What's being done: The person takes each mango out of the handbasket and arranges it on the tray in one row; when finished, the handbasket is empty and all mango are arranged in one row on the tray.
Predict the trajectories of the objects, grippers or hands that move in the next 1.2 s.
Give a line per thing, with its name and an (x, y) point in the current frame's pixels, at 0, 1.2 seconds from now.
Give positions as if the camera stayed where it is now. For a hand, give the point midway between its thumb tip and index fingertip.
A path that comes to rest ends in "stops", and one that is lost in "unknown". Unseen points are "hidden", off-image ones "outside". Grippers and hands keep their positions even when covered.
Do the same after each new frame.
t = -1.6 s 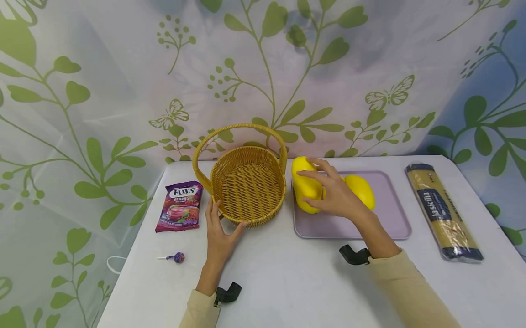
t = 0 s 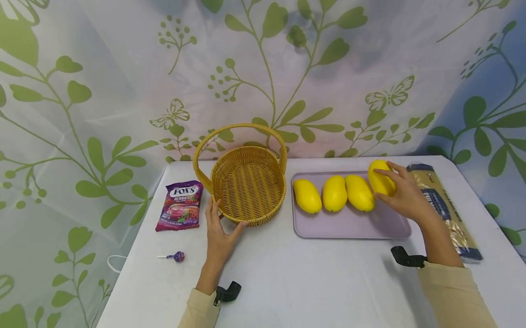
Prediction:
yellow mango: (381, 179) (380, 190)
right hand: (380, 184) (378, 195)

